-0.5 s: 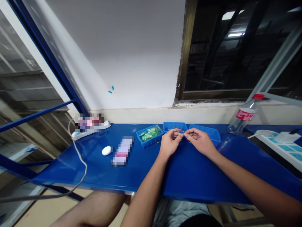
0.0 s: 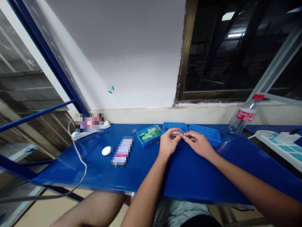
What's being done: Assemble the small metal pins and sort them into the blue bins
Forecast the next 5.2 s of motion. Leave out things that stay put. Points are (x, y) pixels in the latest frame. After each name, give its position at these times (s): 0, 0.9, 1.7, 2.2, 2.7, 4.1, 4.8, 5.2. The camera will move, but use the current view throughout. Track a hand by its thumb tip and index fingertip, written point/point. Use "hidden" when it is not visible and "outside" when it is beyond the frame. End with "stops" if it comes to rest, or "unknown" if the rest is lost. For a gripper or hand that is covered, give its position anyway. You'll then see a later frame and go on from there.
left hand: (183, 136)/(180, 130) (182, 136)/(179, 129) (182, 137)/(182, 128) (182, 142)/(185, 138) (176, 143)/(182, 144) (179, 139)/(181, 131) (180, 138)/(180, 132) (183, 141)/(181, 129)
right hand: (184, 137)/(182, 138) (183, 139)/(182, 137) (187, 136)/(187, 141) (185, 131)/(182, 134) (182, 135)/(186, 143) (184, 143)/(183, 140) (183, 138)/(183, 137) (183, 138)/(185, 141)

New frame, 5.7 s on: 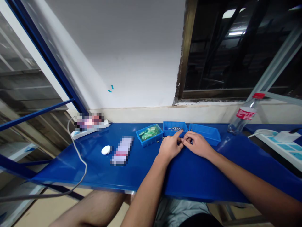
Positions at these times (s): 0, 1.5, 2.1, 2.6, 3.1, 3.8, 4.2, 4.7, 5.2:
right hand: (183, 140)/(186, 143) (184, 135)/(183, 140) (182, 136)/(181, 141) (182, 132)/(182, 140) (182, 135)/(182, 142) (182, 136)/(183, 143) (182, 136)/(184, 143) (184, 135)/(182, 135) (184, 136)/(182, 135)

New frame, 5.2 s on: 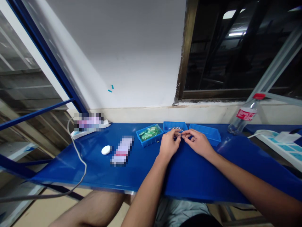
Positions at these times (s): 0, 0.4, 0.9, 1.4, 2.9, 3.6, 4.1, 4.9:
left hand: (179, 138)/(182, 131) (181, 137)/(179, 130) (179, 138)/(180, 130) (183, 136)/(182, 132) (181, 134)/(180, 125) (181, 143)/(182, 141) (176, 143)/(181, 142) (179, 136)/(181, 133)
right hand: (184, 137)/(182, 135) (184, 137)/(183, 133) (183, 137)/(183, 134) (185, 139)/(183, 135) (182, 136)/(182, 140) (186, 130)/(185, 133) (183, 132)/(183, 138) (182, 140)/(183, 137)

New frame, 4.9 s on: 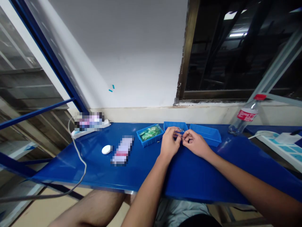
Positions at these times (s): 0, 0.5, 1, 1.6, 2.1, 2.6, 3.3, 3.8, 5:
left hand: (179, 136)/(181, 133) (181, 136)/(180, 128) (182, 141)/(181, 128) (179, 132)/(174, 124) (174, 129)/(173, 124) (177, 132)/(177, 126) (178, 133)/(179, 127) (178, 134)/(179, 131) (180, 138)/(179, 126)
right hand: (183, 140)/(184, 137) (183, 137)/(182, 137) (183, 137)/(185, 140) (182, 135)/(180, 139) (177, 144)/(173, 143) (177, 146)/(169, 143) (181, 140)/(179, 142) (181, 136)/(184, 133) (181, 137)/(182, 137)

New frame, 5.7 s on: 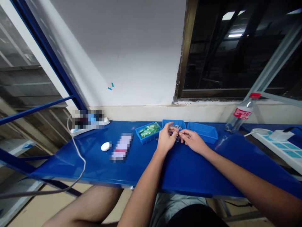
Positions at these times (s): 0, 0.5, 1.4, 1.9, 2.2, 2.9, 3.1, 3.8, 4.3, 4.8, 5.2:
small metal pin: (178, 132) (186, 124) (192, 120) (188, 121) hidden hidden hidden hidden hidden hidden hidden
left hand: (177, 131)/(175, 124) (178, 141)/(180, 140) (174, 134)/(177, 133) (172, 132)/(175, 132) (173, 132)/(175, 131) (180, 132)/(180, 131) (181, 133)/(181, 130) (178, 135)/(179, 133) (179, 133)/(176, 131) (177, 132)/(175, 125) (169, 127)/(170, 124)
right hand: (179, 133)/(178, 137) (186, 126)/(184, 128) (190, 123)/(188, 126) (188, 123)/(185, 126) (182, 126)/(183, 132) (183, 135)/(181, 131) (183, 132)/(182, 132) (179, 137)/(179, 134) (182, 131)/(181, 133) (180, 131)/(179, 133) (178, 135)/(177, 137)

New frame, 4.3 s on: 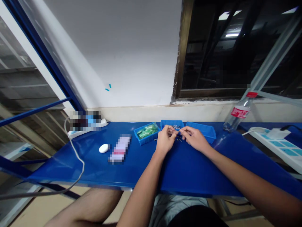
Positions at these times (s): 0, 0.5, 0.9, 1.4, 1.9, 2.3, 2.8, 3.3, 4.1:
left hand: (177, 133)/(174, 131) (175, 132)/(174, 126) (167, 128)/(168, 125) (168, 130)/(170, 126) (175, 132)/(176, 132) (177, 133)/(180, 134) (178, 134)/(177, 132) (179, 136)/(176, 131) (175, 137)/(177, 133)
right hand: (180, 131)/(180, 134) (178, 132)/(177, 134) (176, 135)/(175, 138) (176, 140)/(173, 140) (179, 135)/(177, 133) (179, 133)/(176, 131) (178, 135)/(178, 135) (180, 136)/(178, 134) (177, 135)/(179, 134)

